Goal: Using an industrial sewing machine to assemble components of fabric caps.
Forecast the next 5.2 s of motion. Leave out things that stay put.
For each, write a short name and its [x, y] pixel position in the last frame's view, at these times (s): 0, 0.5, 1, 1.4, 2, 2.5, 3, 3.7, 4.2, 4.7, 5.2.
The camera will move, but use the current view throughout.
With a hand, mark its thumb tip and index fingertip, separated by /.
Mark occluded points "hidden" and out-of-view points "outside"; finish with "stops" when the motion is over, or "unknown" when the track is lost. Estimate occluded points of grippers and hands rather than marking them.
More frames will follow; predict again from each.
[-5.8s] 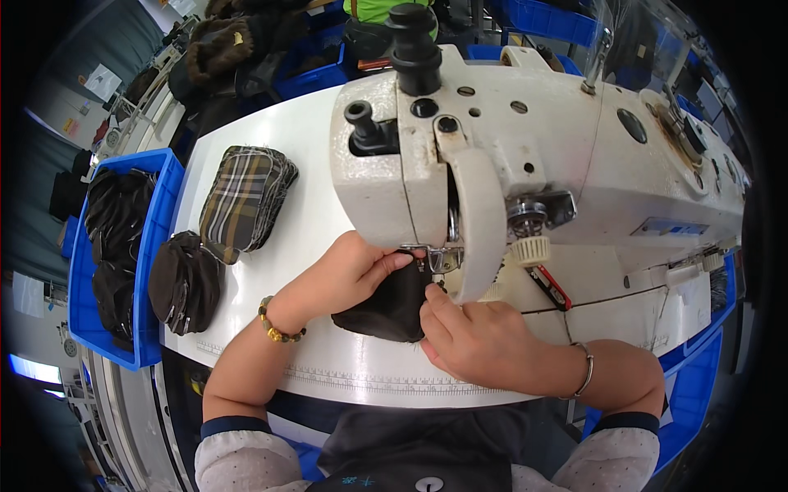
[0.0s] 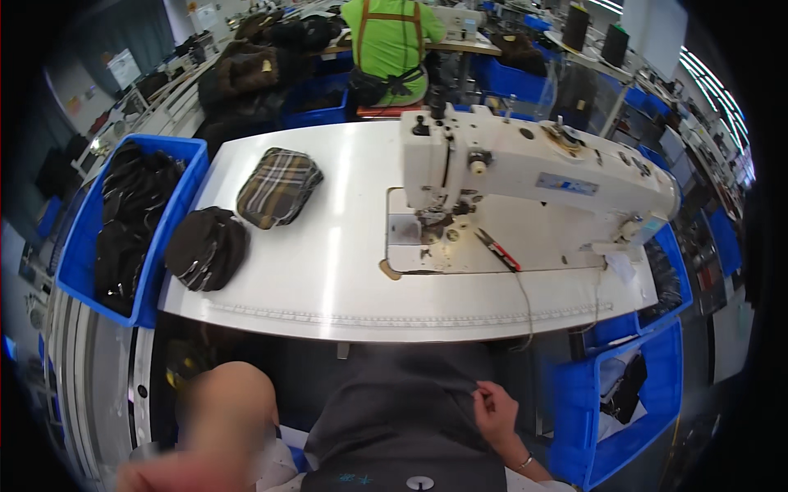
plaid fabric panel: [277, 184] [279, 182] [284, 205] [389, 278] [384, 293] [373, 294] [375, 293] [438, 309] hidden hidden hidden
dark zippered fabric piece: [203, 247] [203, 247] [203, 247] [203, 247] [203, 247] [203, 243] [192, 212] [383, 295] [396, 306] [406, 322] [405, 320]
right hand: [474, 393]/[478, 384] [419, 336]/[422, 328] [404, 311]/[413, 303] [408, 289]/[419, 272] [412, 287]/[409, 284] [399, 291]/[394, 288] [399, 289]/[392, 286] [410, 283]/[415, 291] [411, 292]/[415, 299] [414, 289]/[409, 296] [413, 293]/[407, 293]

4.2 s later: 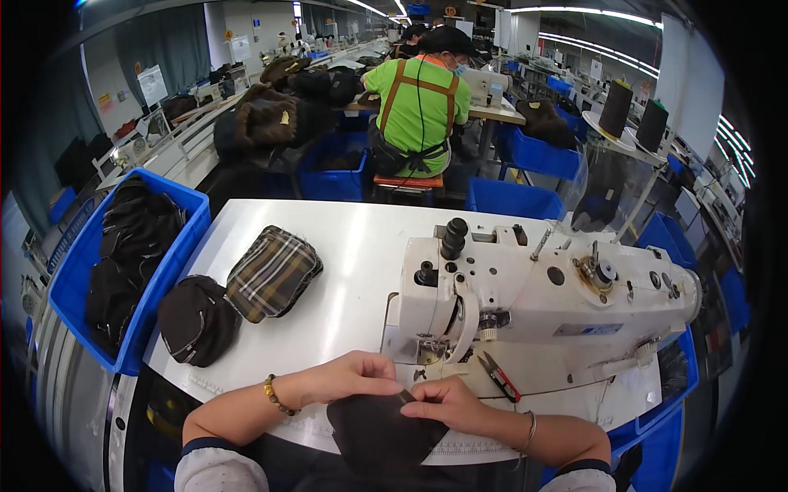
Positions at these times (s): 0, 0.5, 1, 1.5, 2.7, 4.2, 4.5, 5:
dark zippered fabric piece: [383, 430] [391, 448] [390, 445] [389, 454] [379, 453] [365, 412] [369, 414] [373, 416]
left hand: [396, 385]/[388, 390] [406, 407]/[394, 413] [411, 399]/[394, 406] [411, 412]/[397, 413] [402, 420]/[402, 419] [385, 381]/[378, 376] stops
right hand: [403, 411]/[407, 415] [407, 408]/[401, 412] [404, 412]/[399, 409] [404, 430]/[403, 424] [401, 432]/[417, 426] [405, 415]/[420, 418] [405, 407]/[419, 412] [408, 407]/[426, 401]

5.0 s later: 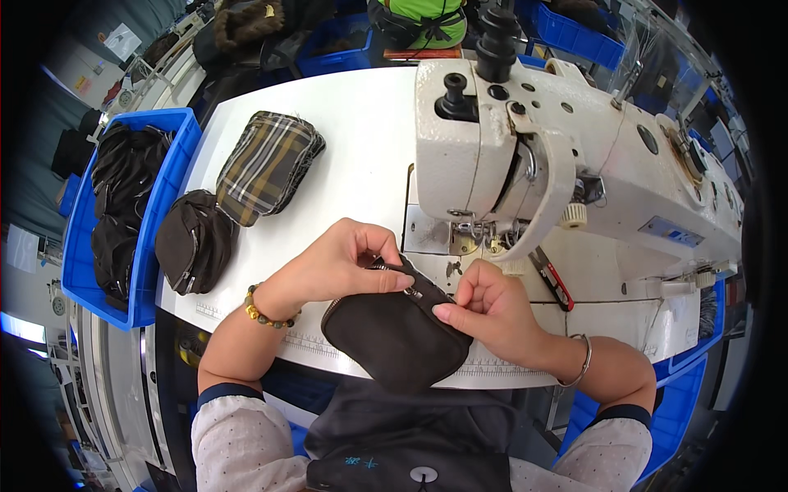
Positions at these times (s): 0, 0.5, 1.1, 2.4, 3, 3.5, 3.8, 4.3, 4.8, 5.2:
dark zippered fabric piece: [395, 330] [396, 332] [396, 341] [388, 279] [404, 259] [400, 255] [396, 236] [404, 231] stops
left hand: [407, 283]/[395, 278] [409, 282]/[397, 277] [414, 296]/[415, 294] [428, 236]/[435, 217] [441, 207]/[454, 190] [427, 197]/[436, 174] [228, 465]/[218, 440] unknown
right hand: [439, 315]/[462, 306] [441, 315]/[461, 300] [439, 317]/[457, 308] [453, 298]/[438, 279] [464, 274]/[463, 266] [459, 268]/[454, 257] [456, 267]/[453, 259] [462, 269]/[453, 251] stops

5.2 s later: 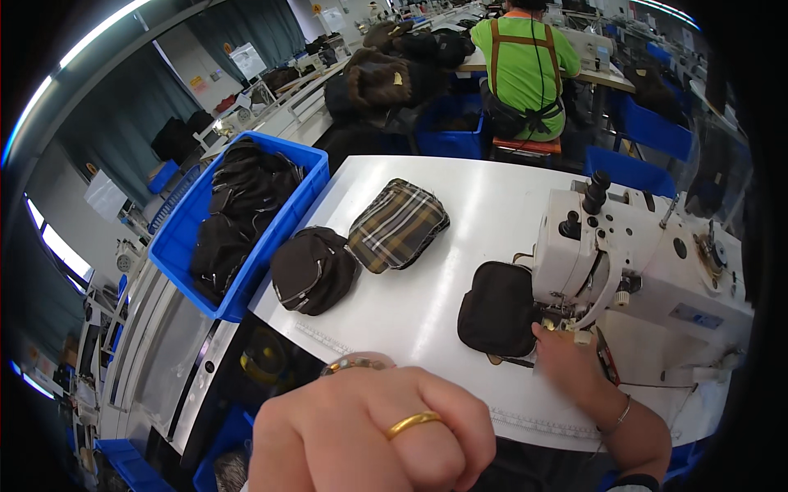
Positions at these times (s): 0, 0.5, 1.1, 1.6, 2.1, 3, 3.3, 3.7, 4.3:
dark zippered fabric piece: [499, 309] [498, 309] [495, 328] [510, 333] [506, 335] [502, 314] [501, 314] [501, 315] [497, 308]
right hand: [540, 348]/[536, 332] [533, 348]/[533, 331] [515, 347]/[530, 346] [526, 338]/[535, 330] [517, 340]/[522, 337] [538, 359]/[546, 366] [515, 390]/[519, 370] [527, 389]/[526, 359] [516, 389]/[520, 365]

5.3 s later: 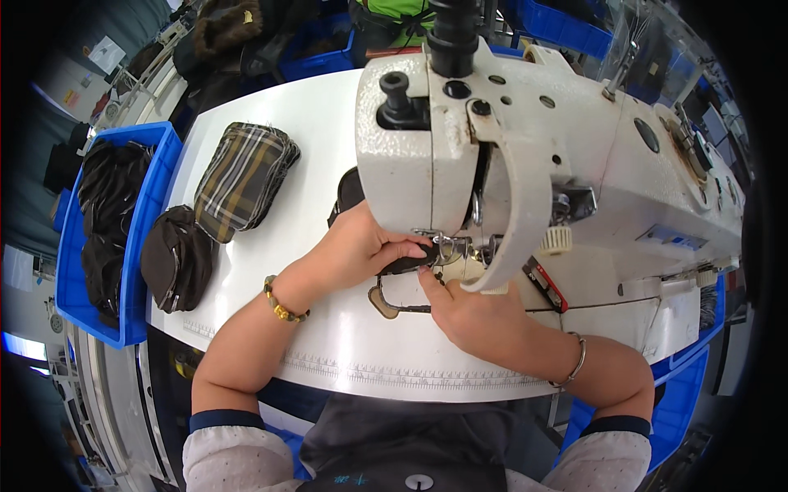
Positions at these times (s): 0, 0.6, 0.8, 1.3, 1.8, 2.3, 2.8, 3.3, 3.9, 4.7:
dark zippered fabric piece: [369, 219] [365, 207] [363, 207] [353, 219] [356, 230] [380, 287] [381, 295] [368, 263] [365, 264] [357, 229]
left hand: [414, 262]/[419, 247] [418, 268]/[424, 252] [419, 267]/[425, 249] [417, 250]/[427, 234] [418, 248]/[428, 231] [415, 245]/[417, 218] [417, 248]/[411, 227] [407, 320]/[428, 288] [410, 313]/[428, 291] [417, 274]/[424, 257]
right hand: [450, 304]/[429, 275] [458, 295]/[442, 263] [459, 295]/[441, 263] [447, 280]/[441, 270] [458, 286]/[447, 264] [458, 312]/[439, 282] [454, 320]/[454, 314] [449, 329]/[446, 312] [448, 334]/[441, 309] [453, 277]/[450, 271]

